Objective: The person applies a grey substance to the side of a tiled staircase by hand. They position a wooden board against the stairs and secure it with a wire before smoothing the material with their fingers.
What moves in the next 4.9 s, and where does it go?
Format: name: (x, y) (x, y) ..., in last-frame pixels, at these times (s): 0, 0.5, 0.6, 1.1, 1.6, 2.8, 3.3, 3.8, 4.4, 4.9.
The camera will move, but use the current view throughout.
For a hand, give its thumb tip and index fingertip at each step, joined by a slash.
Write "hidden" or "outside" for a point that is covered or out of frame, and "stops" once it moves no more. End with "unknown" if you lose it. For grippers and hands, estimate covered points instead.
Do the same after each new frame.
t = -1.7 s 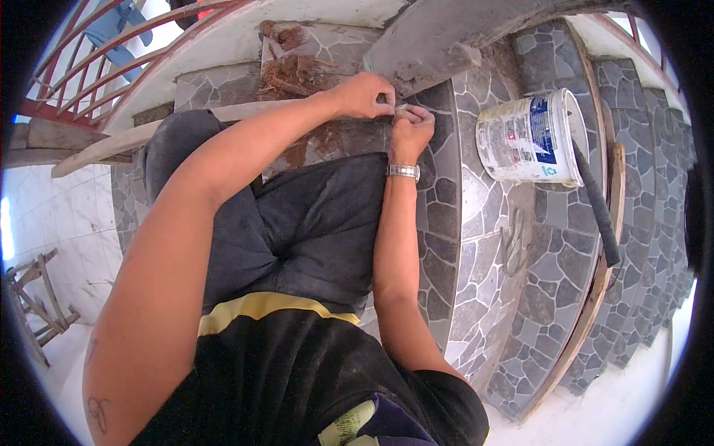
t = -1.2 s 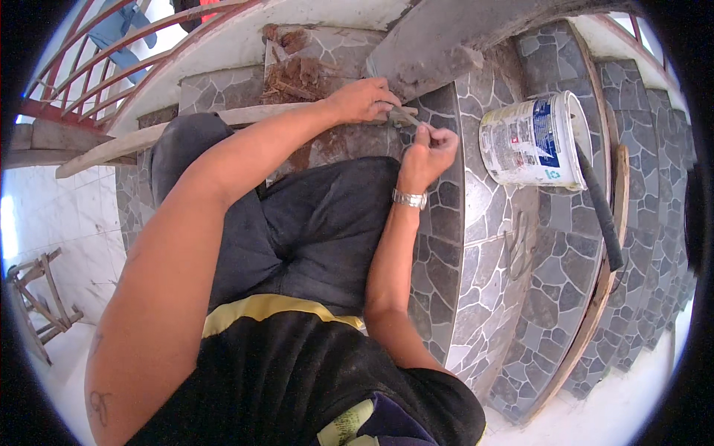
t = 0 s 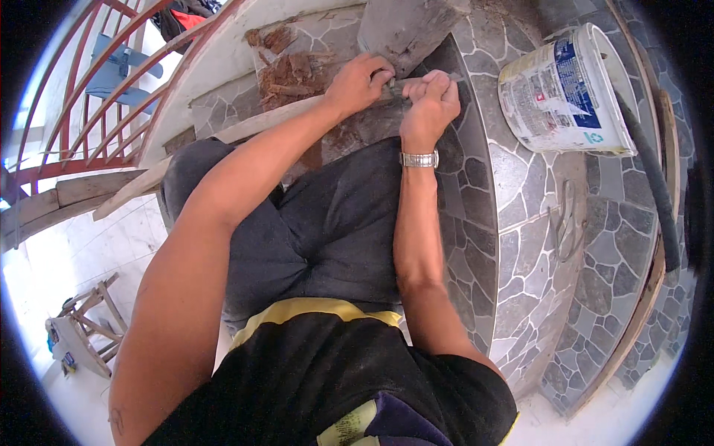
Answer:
long wooden board: (259, 123) (255, 124) (255, 124) (244, 127) (245, 128) (241, 131) (236, 132) (245, 125) stops
grey-green tie strip: (395, 88) (395, 88) (405, 91) (395, 88) (401, 91) (395, 87) (392, 79) (395, 78) (393, 71) (380, 62)
left hand: (390, 74)/(390, 69) (388, 80)/(396, 74) (392, 81)/(398, 75) (384, 74)/(385, 69) (387, 78)/(391, 73) (372, 58)/(379, 58) (374, 71)/(376, 72) (386, 75)/(379, 71) (388, 74)/(380, 71) (383, 70)/(372, 68)
right hand: (445, 70)/(426, 74) (451, 68)/(432, 72) (458, 65)/(437, 69) (452, 62)/(433, 67) (456, 69)/(435, 73) (429, 79)/(428, 75) (404, 83)/(408, 73) (421, 84)/(425, 82) (409, 78)/(408, 72) (398, 71)/(397, 69)

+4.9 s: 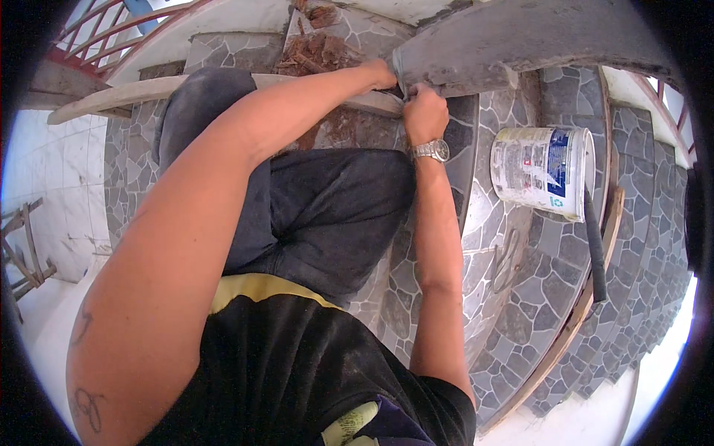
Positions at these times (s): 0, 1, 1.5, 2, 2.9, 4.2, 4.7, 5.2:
long wooden board: (259, 80) (259, 81) (258, 81) (259, 82) (262, 80) (276, 81) stops
grey-green tie strip: (400, 80) (410, 108) (412, 105) (417, 113) (412, 112) (404, 108) stops
left hand: (397, 88)/(385, 81) (410, 81)/(401, 75) (413, 96)/(417, 95) (415, 102)/(415, 90) (414, 99)/(410, 94) (407, 96)/(387, 92) (411, 100)/(394, 94) (411, 98)/(388, 94)
right hand: (418, 96)/(417, 94) (423, 108)/(429, 105) (418, 104)/(426, 101) (436, 128)/(441, 129) (442, 106)/(430, 99) (435, 119)/(418, 121) (438, 117)/(423, 116) (420, 118)/(412, 119)

